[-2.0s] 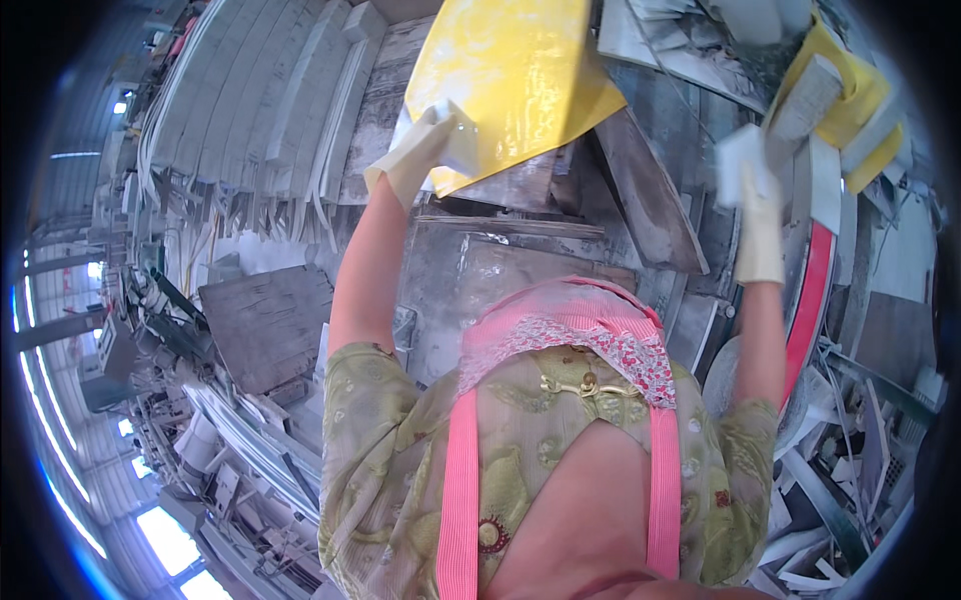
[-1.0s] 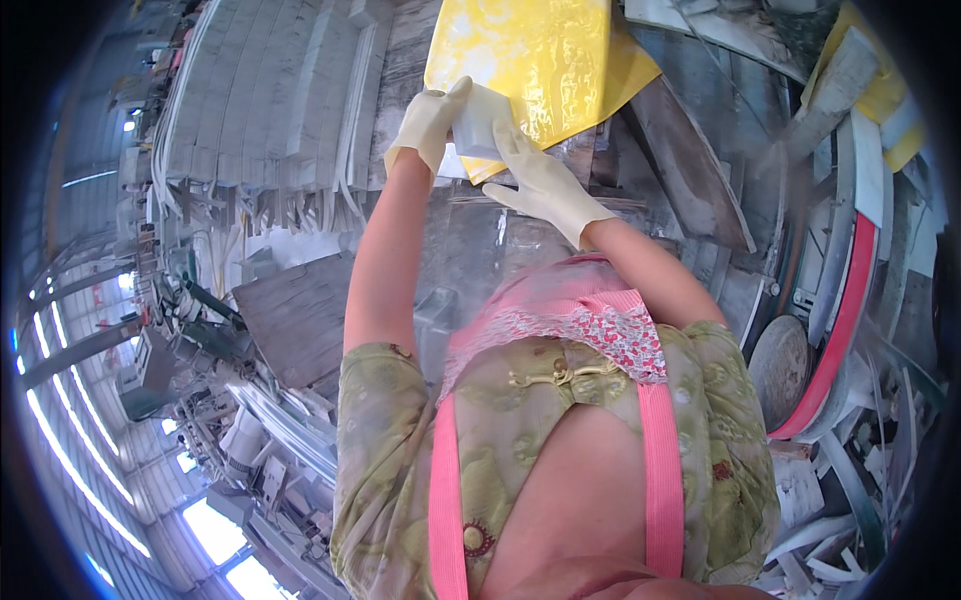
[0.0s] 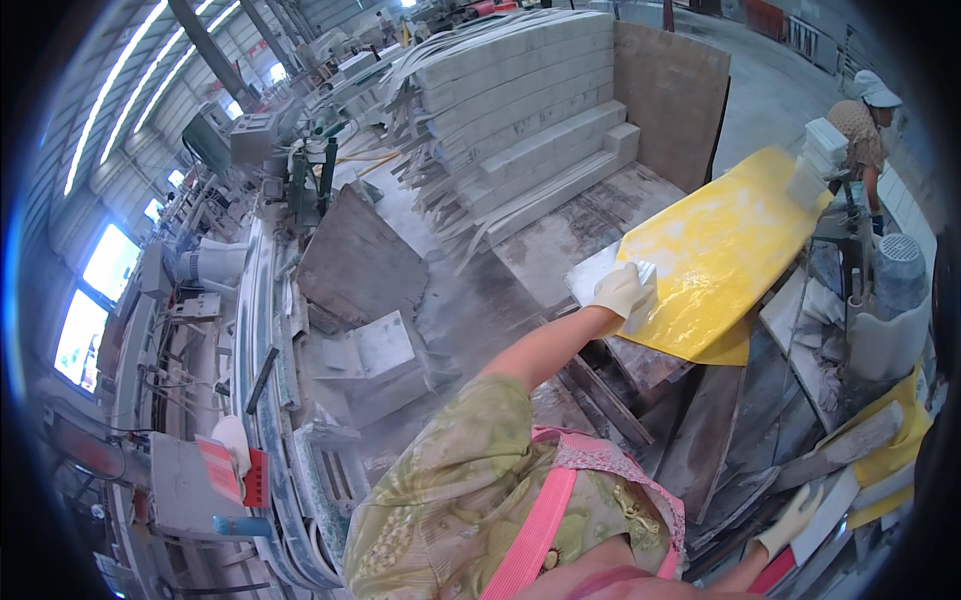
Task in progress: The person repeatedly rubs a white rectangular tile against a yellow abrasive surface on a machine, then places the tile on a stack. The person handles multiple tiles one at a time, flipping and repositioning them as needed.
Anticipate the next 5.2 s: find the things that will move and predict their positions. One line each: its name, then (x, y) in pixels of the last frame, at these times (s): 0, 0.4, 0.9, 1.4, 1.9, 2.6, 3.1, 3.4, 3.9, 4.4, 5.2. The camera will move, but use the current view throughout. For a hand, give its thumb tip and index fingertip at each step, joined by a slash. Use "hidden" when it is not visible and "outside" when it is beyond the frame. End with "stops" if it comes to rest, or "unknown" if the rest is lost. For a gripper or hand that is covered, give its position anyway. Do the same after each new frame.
stack of white square tiles: (638, 289) (632, 294) (619, 287) (613, 283) (619, 285) (621, 282) (624, 288) (627, 289) (625, 289) (655, 277) (643, 278)
white square tile: (811, 532) (804, 542) (805, 541) (800, 545) (803, 541) (757, 585) (796, 551) (798, 542) (816, 525) (687, 295) hidden
left hand: (650, 289)/(631, 278) (651, 287)/(633, 281) (633, 274)/(618, 262) (623, 270)/(614, 260) (630, 274)/(621, 264) (637, 268)/(623, 259) (638, 273)/(627, 263) (639, 276)/(628, 264) (636, 287)/(621, 283) (667, 275)/(648, 272) (667, 275)/(647, 255)
right hand: (809, 489)/(819, 486) (790, 542)/(807, 545) (796, 532)/(811, 542) (819, 488)/(840, 495) (800, 516)/(819, 513) (740, 584)/(775, 572) (764, 567)/(798, 549) (778, 554)/(813, 534) (814, 514)/(812, 528) (678, 289)/(683, 307) (706, 362)/(726, 350)

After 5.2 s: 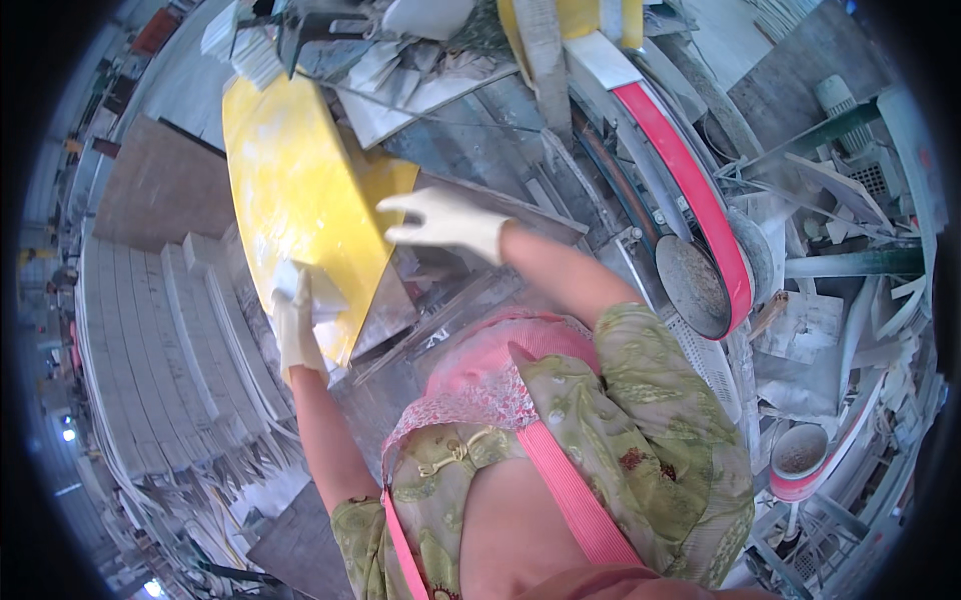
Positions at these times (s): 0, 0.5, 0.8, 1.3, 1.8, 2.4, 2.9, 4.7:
stack of white square tiles: (308, 291) (304, 308) (301, 314) (302, 308) (304, 297) (302, 297) (301, 301) (306, 279)
white square tile: (607, 64) (610, 81) (616, 80) (624, 94) (673, 169) (683, 157) (660, 144) hidden
left hand: (304, 268)/(287, 280) (286, 283)/(276, 302) (284, 293)/(270, 313) (284, 287)/(272, 305) (287, 279)/(277, 291) (286, 280)/(276, 292) (281, 287)/(272, 300) (342, 280)/(280, 291)
right hand: (395, 238)/(388, 206) (581, 63)/(607, 55) (563, 57)/(591, 42) (591, 82)/(618, 71) (674, 169)/(676, 132) (685, 176)/(688, 147) (661, 180)/(661, 131) (320, 230)/(312, 231)

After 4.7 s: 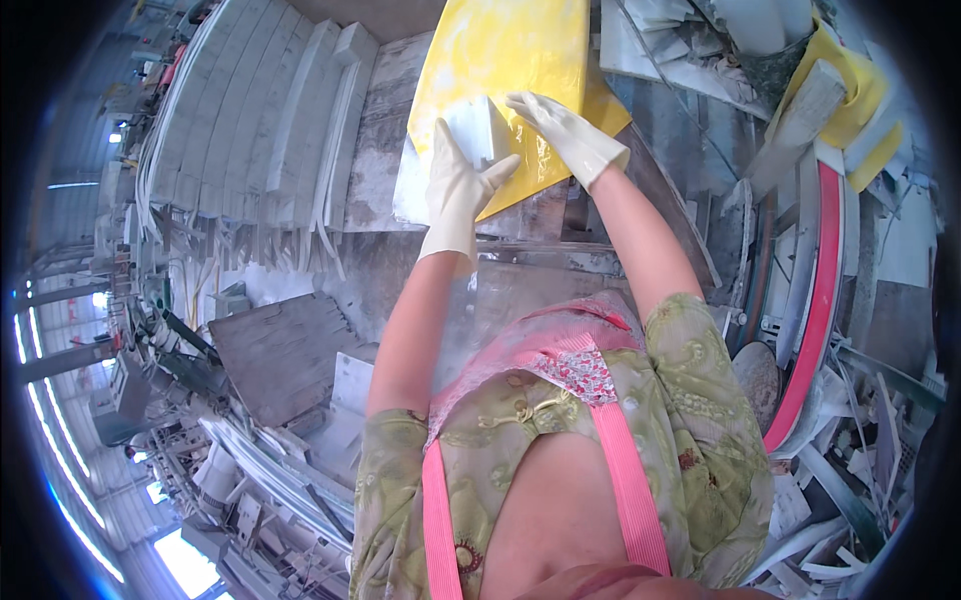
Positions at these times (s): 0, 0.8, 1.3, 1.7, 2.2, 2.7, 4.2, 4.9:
stack of white square tiles: (476, 132) (475, 141) (475, 143) (461, 134) (459, 145) (463, 147) (462, 139) (474, 134)
white square tile: (829, 156) (829, 156) (829, 156) (829, 156) (829, 156) (813, 161) (823, 213) (509, 131)
left hand: (511, 159)/(440, 124) (504, 175)/(447, 120) (481, 175)/(460, 118) (482, 137)/(451, 117) (466, 138)/(440, 140) (470, 140)/(443, 145) (536, 117)/(511, 101) (491, 129)/(454, 129)
right hand: (528, 102)/(512, 97) (469, 107)/(470, 131) (474, 104)/(469, 134) (520, 113)/(506, 110) (809, 177)/(812, 179) (801, 156)/(827, 157) (810, 210)/(798, 209) (488, 150)/(509, 139)

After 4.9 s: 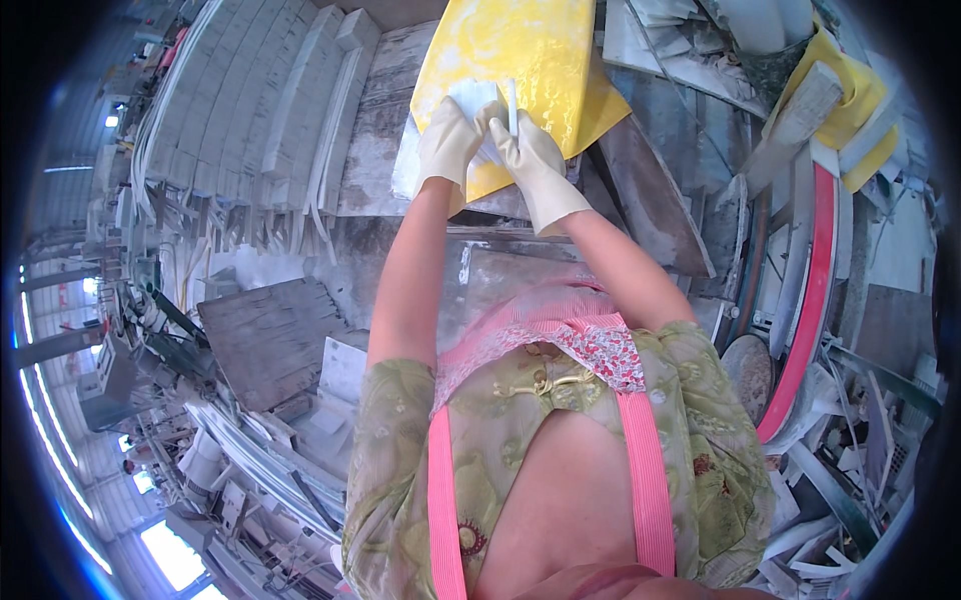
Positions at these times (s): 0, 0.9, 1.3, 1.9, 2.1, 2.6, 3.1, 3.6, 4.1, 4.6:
stack of white square tiles: (476, 114) (463, 123) (465, 127) (453, 124) (451, 125) (452, 129) (466, 126) (482, 133) (469, 140) (426, 66)
left hand: (494, 109)/(456, 109) (484, 107)/(445, 107) (491, 95)/(449, 105) (496, 134)/(436, 133) (474, 142)/(448, 123) (460, 130)/(483, 115) (491, 126)/(452, 126) (455, 129)/(465, 123) (436, 127)/(460, 134) (389, 48)/(417, 57)
right hand: (489, 129)/(510, 121) (483, 168)/(495, 88) (486, 164)/(501, 89) (482, 164)/(497, 89) (481, 166)/(497, 89) (478, 165)/(494, 91) (493, 172)/(504, 92) (525, 128)/(524, 104) (519, 131)/(522, 107) (493, 63)/(513, 45)

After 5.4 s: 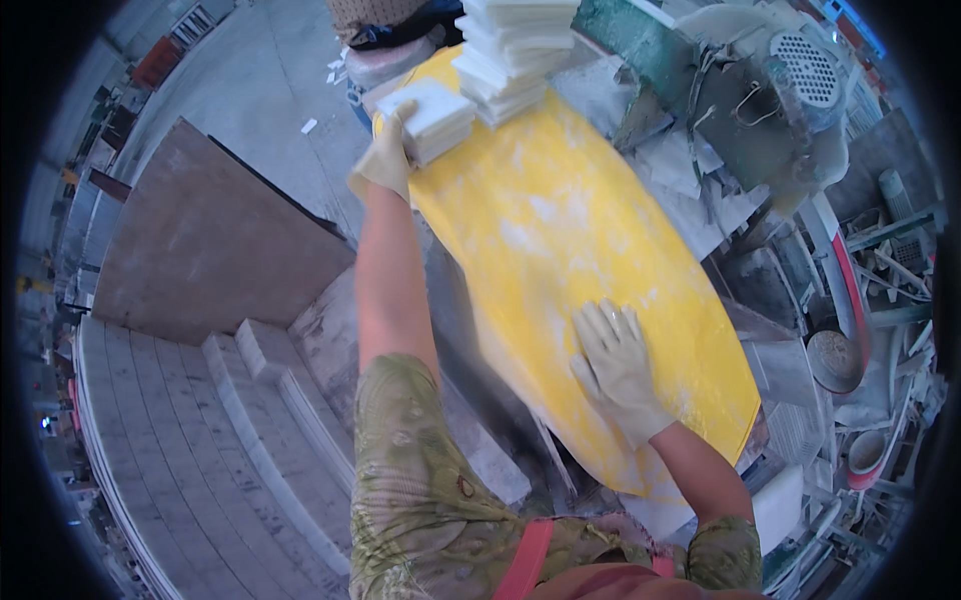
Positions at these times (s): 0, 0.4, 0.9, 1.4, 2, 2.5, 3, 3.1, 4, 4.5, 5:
stack of white square tiles: (429, 120) (441, 114) (441, 114) (424, 115) (422, 120) (397, 128) (407, 125) (414, 126) (438, 122) stops
left hand: (411, 105)/(410, 105) (426, 100)/(412, 112) (421, 100)/(402, 102) (494, 124)/(497, 119) (482, 128)/(486, 123) (357, 109)/(340, 115) (394, 112)/(376, 122) (400, 109)/(384, 115) (419, 108)/(389, 109) (435, 146)/(449, 81) (458, 132)/(442, 85)

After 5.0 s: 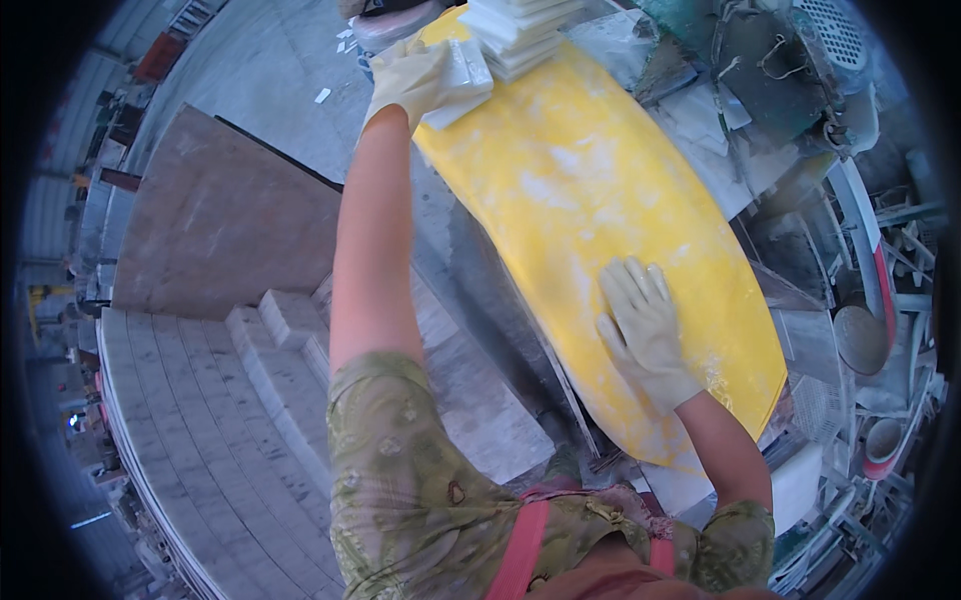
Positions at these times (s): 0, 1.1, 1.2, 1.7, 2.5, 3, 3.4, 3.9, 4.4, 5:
white square tile: hidden hidden hidden (867, 231) (867, 231) (867, 231) (863, 241) (859, 222) (851, 213) (836, 306)
left hand: (470, 88)/(450, 42) (478, 78)/(466, 26) (473, 75)/(443, 27) (577, 438)/(575, 420) (694, 439)/(674, 419) (725, 414)/(713, 398) (726, 386)/(714, 385) (701, 387)/(689, 385) (702, 392)/(689, 388) (743, 396)/(713, 388)
right hand: (606, 317)/(608, 274) (607, 317)/(609, 274) (607, 315)/(609, 273) (596, 303)/(602, 260) (796, 340)/(797, 320) (882, 333)/(880, 318) (860, 259)/(864, 229) (857, 236)/(863, 211) (847, 227)/(848, 198) (837, 308)/(821, 304)

